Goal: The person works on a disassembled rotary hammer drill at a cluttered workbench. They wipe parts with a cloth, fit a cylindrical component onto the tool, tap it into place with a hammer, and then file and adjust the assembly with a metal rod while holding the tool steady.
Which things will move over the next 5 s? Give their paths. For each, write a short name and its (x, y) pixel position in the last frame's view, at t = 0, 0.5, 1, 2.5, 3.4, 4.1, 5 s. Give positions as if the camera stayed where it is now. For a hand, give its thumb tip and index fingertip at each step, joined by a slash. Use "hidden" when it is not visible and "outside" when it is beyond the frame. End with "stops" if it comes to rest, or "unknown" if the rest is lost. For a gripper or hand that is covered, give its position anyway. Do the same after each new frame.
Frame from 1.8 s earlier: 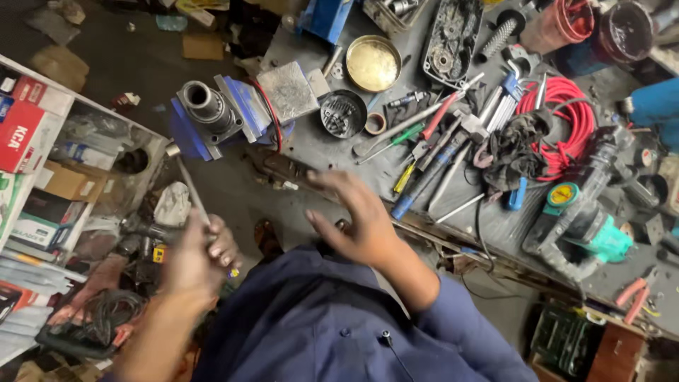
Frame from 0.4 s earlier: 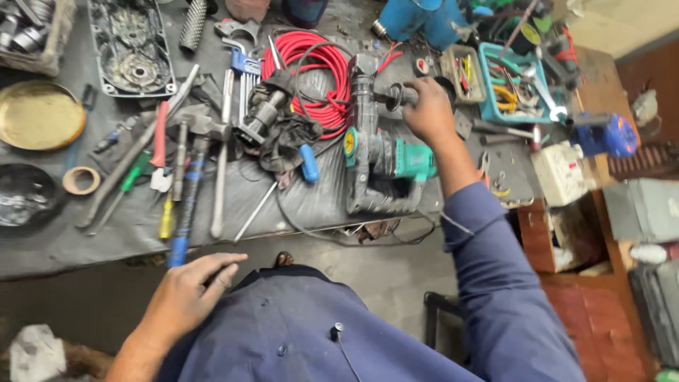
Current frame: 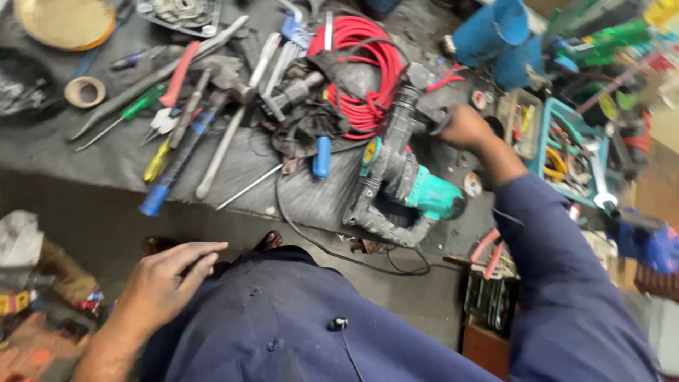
teal and black rotary hammer drill: (401, 175) (322, 279) outside outside outside outside outside
left hand: (211, 263)/(216, 246) (139, 281)/(146, 261) outside outside unknown
right hand: (422, 134)/(434, 124) (403, 290)/(397, 255) outside outside outside outside outside

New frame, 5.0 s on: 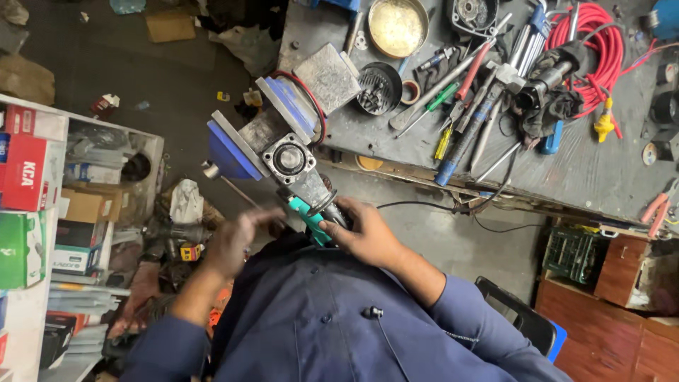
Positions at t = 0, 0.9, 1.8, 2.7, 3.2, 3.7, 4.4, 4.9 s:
cylindrical metal barrel with square flange: (546, 81) (546, 81) (546, 81) (546, 81) (546, 81) (546, 81) (609, 68) (585, 165)
steel vise handle rod: (242, 195) (235, 199) (254, 202) hidden hidden hidden hidden hidden
left hand: (256, 180)/(295, 184) (219, 207)/(230, 200) (326, 254)/(303, 246) (290, 189)/(286, 180) (365, 200)/(303, 177) (395, 184)/(351, 174) (480, 206)/(475, 204) (562, 134)/(556, 133)
right hand: (315, 225)/(318, 206) (324, 221)/(330, 205) (323, 222)/(327, 216) unknown

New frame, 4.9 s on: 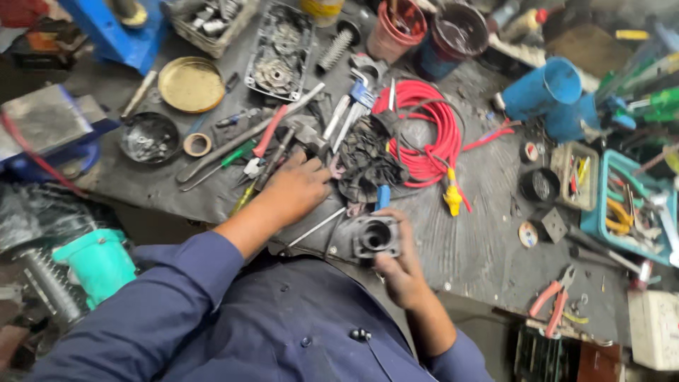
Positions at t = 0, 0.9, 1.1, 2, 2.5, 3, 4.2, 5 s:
teal and black rotary hammer drill: (58, 249) (58, 249) (58, 249) (58, 249) (58, 249) (58, 249) (67, 261) (76, 267)
cylindrical metal barrel with square flange: (376, 237) (319, 261) (321, 265) (205, 284) outside outside outside outside
left hand: (324, 196)/(321, 195) (301, 284)/(312, 268) (295, 286)/(306, 270) (127, 285)/(119, 267) outside outside outside outside
right hand: (381, 253)/(382, 210) (342, 265)/(318, 237) (347, 265)/(320, 240) (181, 279)/(174, 248) outside outside outside outside

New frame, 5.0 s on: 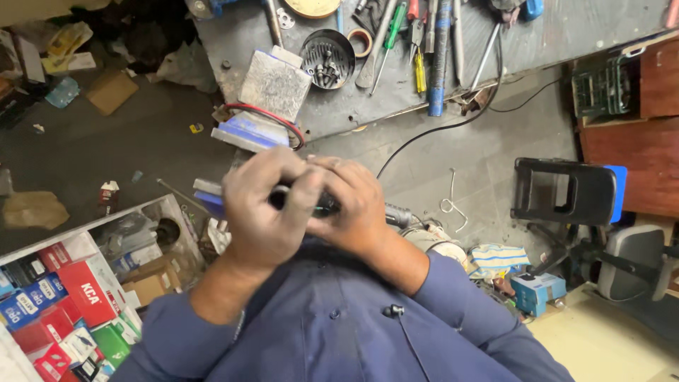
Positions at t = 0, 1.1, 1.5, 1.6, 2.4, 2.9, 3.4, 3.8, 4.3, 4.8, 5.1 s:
cylindrical metal barrel with square flange: (292, 197) (307, 166) (317, 202) (312, 202) (302, 176) (302, 176) (302, 176) (302, 176) (296, 164) stops
hammer with blue-taped handle: (440, 42) (440, 42) (440, 42) (440, 42) (440, 42) (443, 19) outside (183, 179) (171, 181) (190, 185) (197, 183)
left hand: (325, 173)/(305, 183) (316, 179)/(301, 189) (306, 182)/(304, 190) (304, 189)/(307, 191) (333, 203)/(292, 135) (395, 136)/(381, 96) (519, 169)/(453, 122) (297, 228)/(255, 229) (261, 219)/(229, 217) (293, 218)/(266, 195) (282, 204)/(274, 190)
right hand: (297, 206)/(310, 170) (294, 204)/(308, 154) (298, 210)/(303, 165) (300, 215)/(303, 169) (372, 176)/(379, 168) (437, 94)/(468, 62) (491, 104)/(498, 82) (376, 201)/(361, 122) (326, 193)/(308, 147) stops

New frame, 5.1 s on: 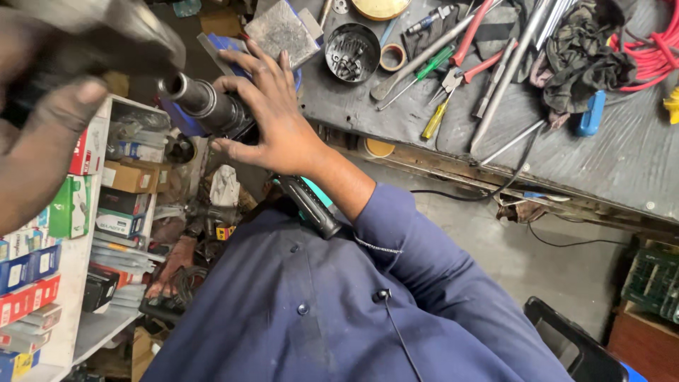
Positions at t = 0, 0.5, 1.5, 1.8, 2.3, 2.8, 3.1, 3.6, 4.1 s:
cylindrical metal barrel with square flange: (207, 104) (215, 110) (171, 114) (165, 115) (161, 114) (168, 114) (170, 114) (108, 74) (305, 122)
hammer with blue-taped handle: (90, 48) (99, 70) (43, 51) (39, 33) outside (31, 75) (59, 69) outside (56, 66)
left hand: (104, 88)/(126, 82) (108, 121)/(91, 88) (26, 78)/(39, 47) (14, 61)/(39, 34) (9, 78)/(45, 42) (40, 82)/(80, 70) (27, 87)/(54, 59) outside/(10, 70) (77, 114)/(59, 66)
right hand: (220, 147)/(218, 90) (218, 150)/(223, 89) (172, 145)/(211, 107) (168, 145)/(203, 102) (168, 143)/(203, 101) (168, 145)/(205, 104) (153, 143)/(197, 92) (87, 100)/(120, 43) (329, 121)/(330, 101)

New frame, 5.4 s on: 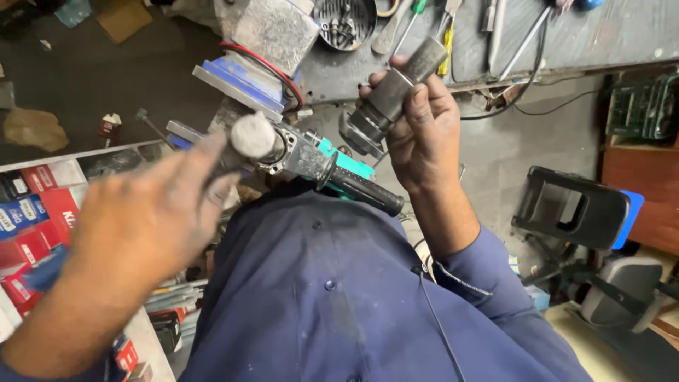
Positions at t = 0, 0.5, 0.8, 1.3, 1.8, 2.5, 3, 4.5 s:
cylindrical metal barrel with square flange: (389, 98) (269, 153) (269, 142) (282, 139) (255, 153) (213, 154) (176, 162) (169, 159)
hammer with blue-taped handle: (246, 146) (88, 157) (100, 172) (127, 180) (99, 180) (114, 197) (143, 300) (499, 183)
left hand: (224, 187)/(212, 140) (114, 196)/(100, 170) (119, 207)/(105, 185) (140, 212)/(119, 186) (119, 211)/(93, 177) (128, 233)/(98, 225) (173, 277)/(153, 286) (235, 130)/(208, 130)
right hand: (420, 91)/(397, 62) (246, 179)/(249, 126) (243, 176)/(237, 120) (252, 169)/(272, 128) (258, 174)/(283, 126) (262, 178)/(293, 124) (397, 162)/(414, 166) (514, 146)/(510, 161)

